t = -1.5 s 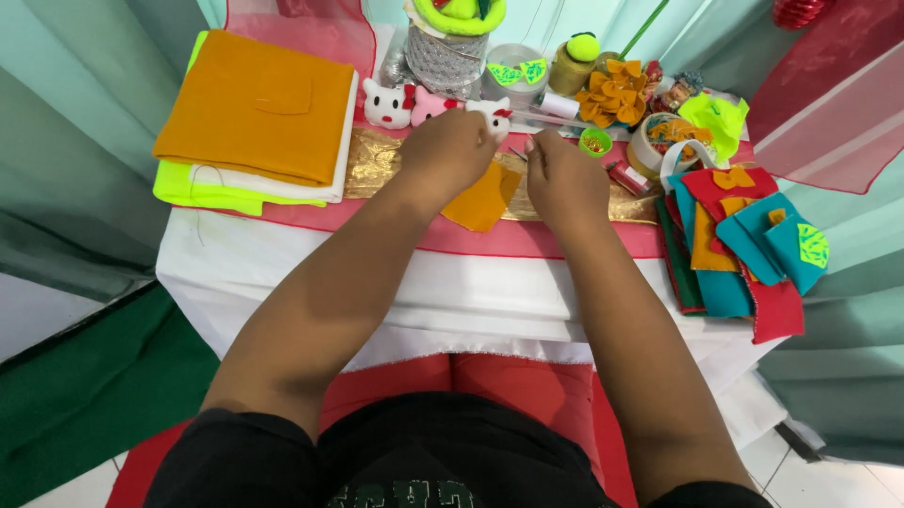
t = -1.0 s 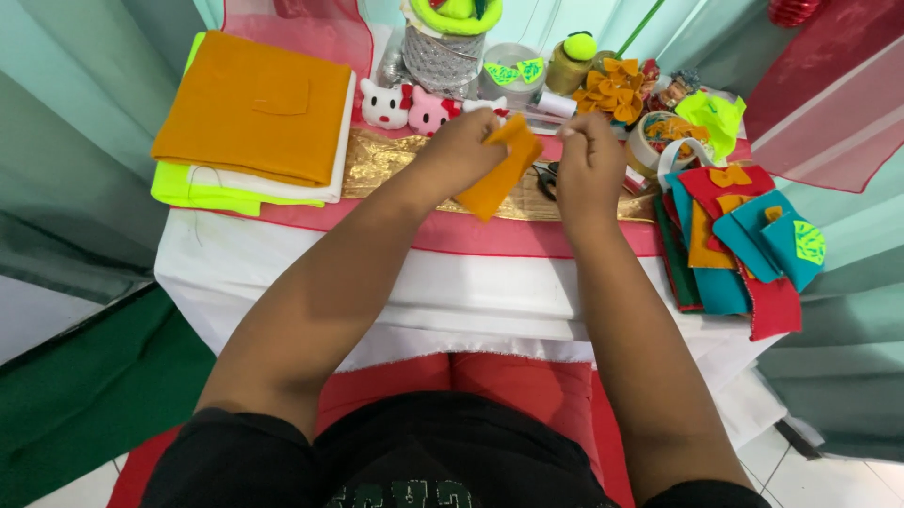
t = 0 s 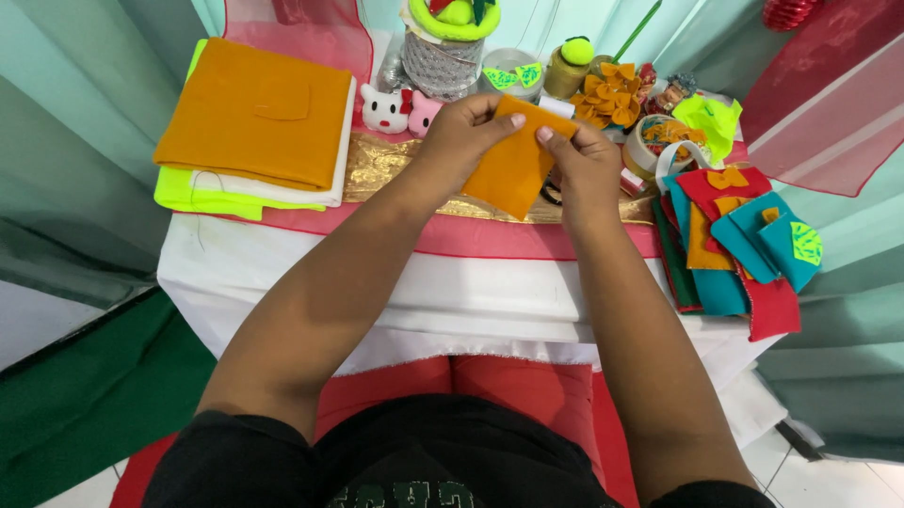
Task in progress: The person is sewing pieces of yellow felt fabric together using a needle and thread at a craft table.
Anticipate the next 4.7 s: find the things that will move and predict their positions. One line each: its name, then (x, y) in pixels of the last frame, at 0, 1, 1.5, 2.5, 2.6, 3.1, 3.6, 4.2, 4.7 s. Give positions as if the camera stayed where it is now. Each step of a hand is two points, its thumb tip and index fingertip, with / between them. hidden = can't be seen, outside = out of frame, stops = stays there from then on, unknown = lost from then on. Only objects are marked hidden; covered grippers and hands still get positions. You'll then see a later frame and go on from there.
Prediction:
small yellow felt pieces: (518, 157) (518, 156) (532, 162) (529, 161) (528, 152) (508, 107) (490, 110) (490, 114) (518, 160)
left hand: (531, 122)/(531, 113) (521, 117)/(519, 120) (525, 120)/(533, 114) (521, 129)/(524, 117) (514, 119)/(517, 108) (482, 82)/(481, 78) (490, 85)/(476, 82) (491, 87)/(483, 87) (536, 145)/(527, 131)
right hand: (535, 125)/(532, 123) (541, 128)/(539, 119) (562, 121)/(559, 116) (586, 107)/(578, 142) (617, 103)/(579, 109) (516, 142)/(524, 151) (541, 127)/(533, 136) (533, 128)/(528, 135) (543, 124)/(547, 114)

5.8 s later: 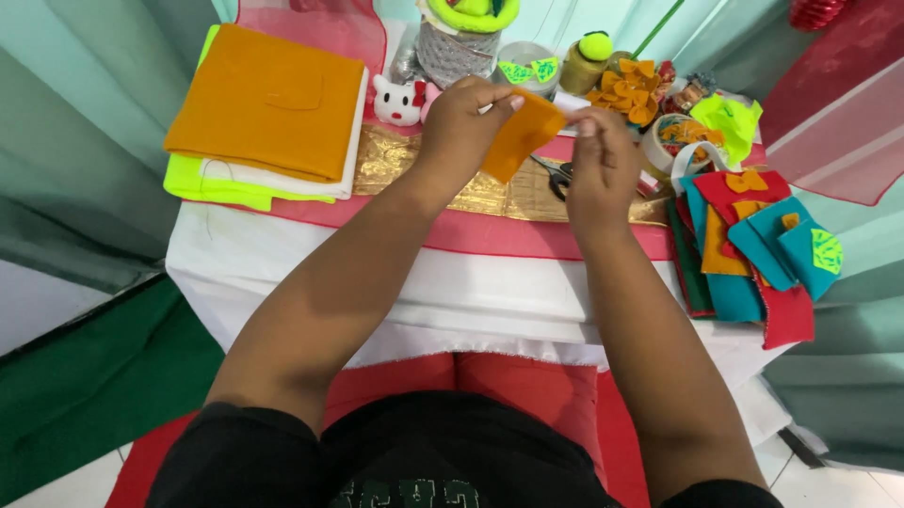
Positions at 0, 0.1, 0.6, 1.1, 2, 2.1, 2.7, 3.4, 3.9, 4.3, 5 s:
small yellow felt pieces: (521, 135) (522, 134) (510, 122) (514, 128) (520, 126) (519, 128) (522, 124) (537, 108) (529, 108) (534, 104) (534, 114)
sewing needle with white thread: (484, 109) (488, 108) hidden hidden hidden hidden hidden (530, 106) (520, 112) stops
left hand: (518, 97)/(523, 91) (519, 99)/(532, 94) (515, 92)/(520, 87) (515, 99)/(526, 94) (520, 98)/(524, 101) (519, 100)/(524, 104) (523, 102)/(529, 103) (526, 110)/(523, 121) (515, 93)/(519, 96) (522, 98)/(526, 95) (525, 104)/(528, 101)
right hand: (587, 122)/(565, 119) (568, 118)/(554, 108) (533, 115)/(523, 106) (537, 116)/(525, 104) (535, 120)/(526, 113) (534, 120)/(526, 115) (535, 120)/(527, 115) (536, 117)/(527, 126) (514, 134)/(523, 113) stops

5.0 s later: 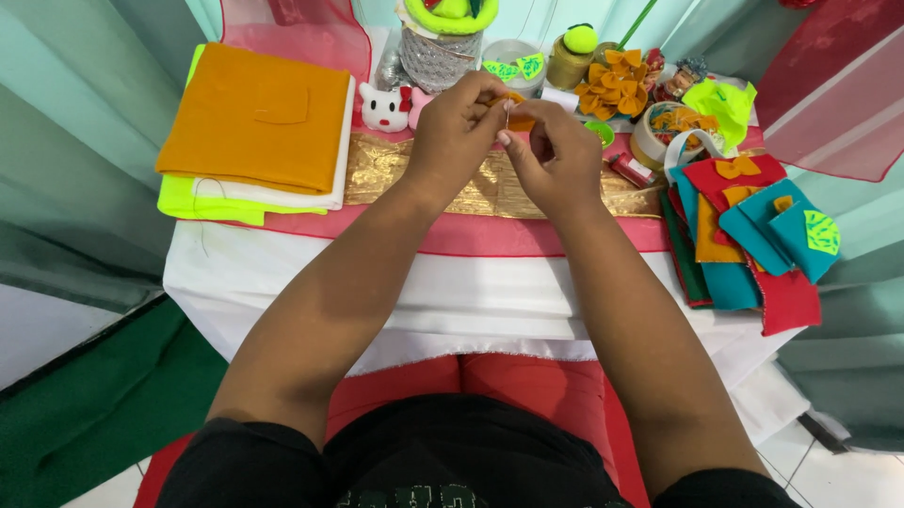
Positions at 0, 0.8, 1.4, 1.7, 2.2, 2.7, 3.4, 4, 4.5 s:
small yellow felt pieces: (517, 114) (536, 128) (538, 164) (536, 163) (533, 152) (536, 150) (513, 91) (528, 78) (535, 72)
sewing needle with white thread: (506, 119) (565, 91) (642, 79) (645, 74) (557, 96) (551, 112) (525, 110) (500, 108) (506, 95)
left hand: (508, 105)/(510, 103) (519, 116)/(528, 111) (532, 136)/(531, 140) (527, 137)/(538, 122) (530, 133)/(531, 128) (526, 123)/(529, 123) (493, 88)/(496, 94) (496, 79)/(499, 75) (499, 83)/(500, 75)
right hand: (502, 131)/(512, 116) (573, 84)/(573, 97) (678, 65)/(662, 72) (667, 60)/(653, 66) (569, 99)/(560, 84) (560, 103)/(547, 102) (609, 83)/(600, 81) (511, 123)/(506, 132) (524, 97)/(515, 93)

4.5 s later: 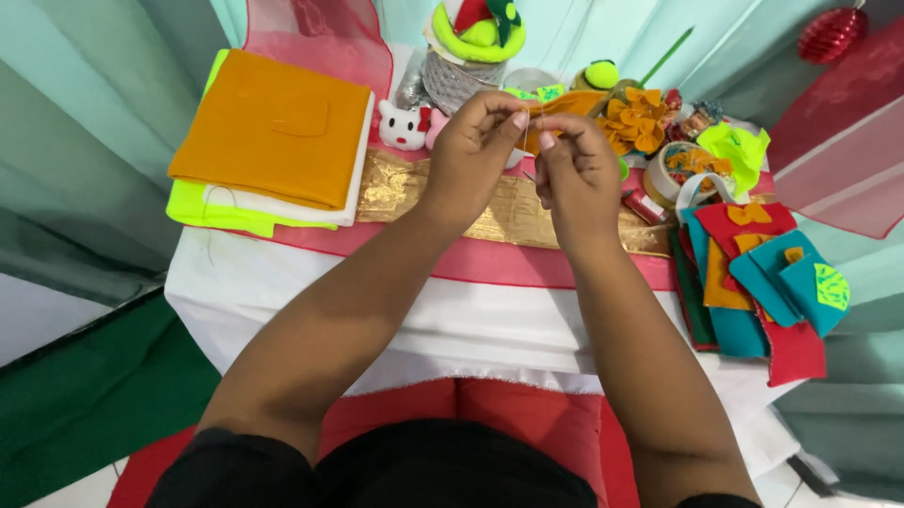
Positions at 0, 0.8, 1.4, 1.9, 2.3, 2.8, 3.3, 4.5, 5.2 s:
small yellow felt pieces: (559, 110) (556, 107) (560, 108) (569, 111) (572, 117) (574, 116) (576, 119) (566, 118) (564, 201)
sewing needle with white thread: (528, 130) (532, 133) (529, 135) (532, 138) (537, 137) (539, 136) (541, 134) (537, 131) (607, 120)
left hand: (523, 118)/(524, 110) (521, 118)/(527, 110) (522, 121)/(528, 113) (527, 125)/(533, 120) (532, 131)/(537, 127) (532, 130)/(536, 126) (534, 132)/(538, 127) (525, 135)/(537, 113) (563, 184)/(567, 180)
right hand: (546, 133)/(538, 129) (543, 150)/(537, 146) (538, 152)/(535, 147) (540, 153)/(533, 144) (542, 150)/(543, 168) (541, 148)/(539, 149) (543, 146)/(539, 148) (533, 153)/(532, 128) (620, 125)/(622, 118)

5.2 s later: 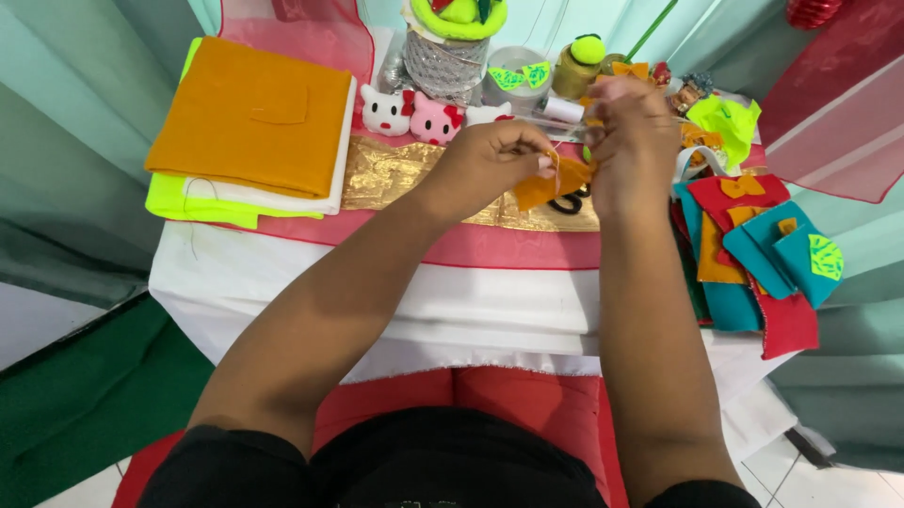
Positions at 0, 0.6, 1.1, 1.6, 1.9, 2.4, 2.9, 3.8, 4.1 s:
small yellow felt pieces: (552, 181) (559, 195) (562, 202) (555, 155) (519, 96) (537, 111) (529, 125) (530, 142) (530, 141)
sewing needle with white thread: (593, 96) (611, 83) (612, 84) (692, 88) (629, 99) (530, 117) (531, 121) stops
left hand: (550, 163)/(554, 160) (555, 181)/(559, 172) (557, 191)/(556, 184) (543, 159)/(537, 159) (506, 99)/(504, 98) (521, 110)/(519, 101) (526, 114)/(522, 106) (529, 116)/(523, 118) (528, 114)/(522, 119)
right hand: (607, 101)/(608, 94) (635, 79)/(628, 79) (641, 81)/(632, 79) (710, 85)/(707, 83) (605, 149)/(594, 151) (543, 119)/(529, 110) (546, 118)/(541, 113) (550, 125)/(552, 129) (550, 126)/(551, 131)

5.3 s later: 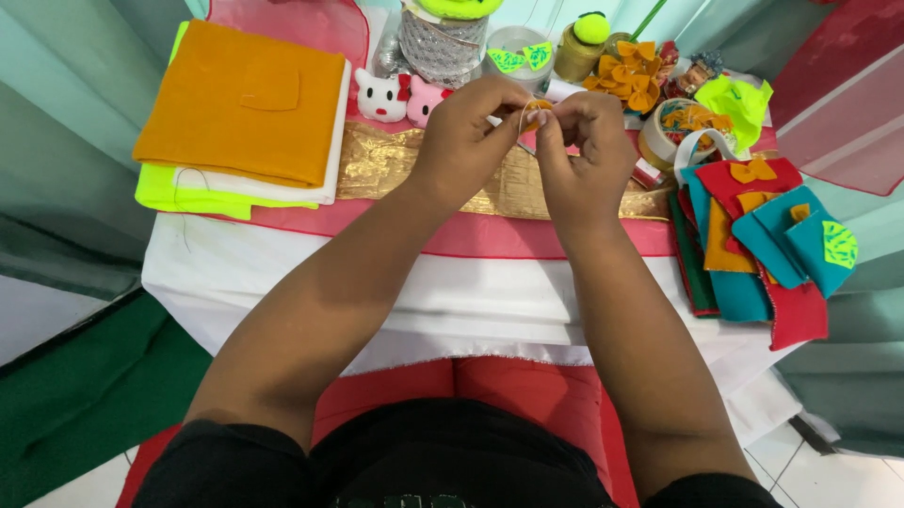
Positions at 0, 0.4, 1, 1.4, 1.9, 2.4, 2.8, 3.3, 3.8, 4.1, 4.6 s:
small yellow felt pieces: (533, 114) (525, 106) (544, 163) (560, 168) (559, 174) (563, 176) (565, 167) (530, 94) (535, 101) stops
sewing needle with white thread: (537, 109) (527, 113) (545, 114) (625, 80) (609, 83) (607, 84) (628, 75) (549, 88) (535, 113) stops
left hand: (537, 110)/(536, 114) (526, 100)/(526, 104) (529, 134)/(543, 137) (551, 155)/(553, 155) (549, 157)/(555, 147) (554, 161)/(558, 157) (549, 139)/(557, 141) (516, 88)/(514, 81) (521, 93)/(522, 87) stops
right hand: (544, 111)/(555, 118) (533, 125)/(536, 115) (551, 110)/(548, 104) (649, 67)/(642, 72) (628, 72)/(623, 74) (624, 73)/(622, 77) (653, 66)/(645, 70) (553, 107)/(544, 109) (533, 115)/(527, 118) stops

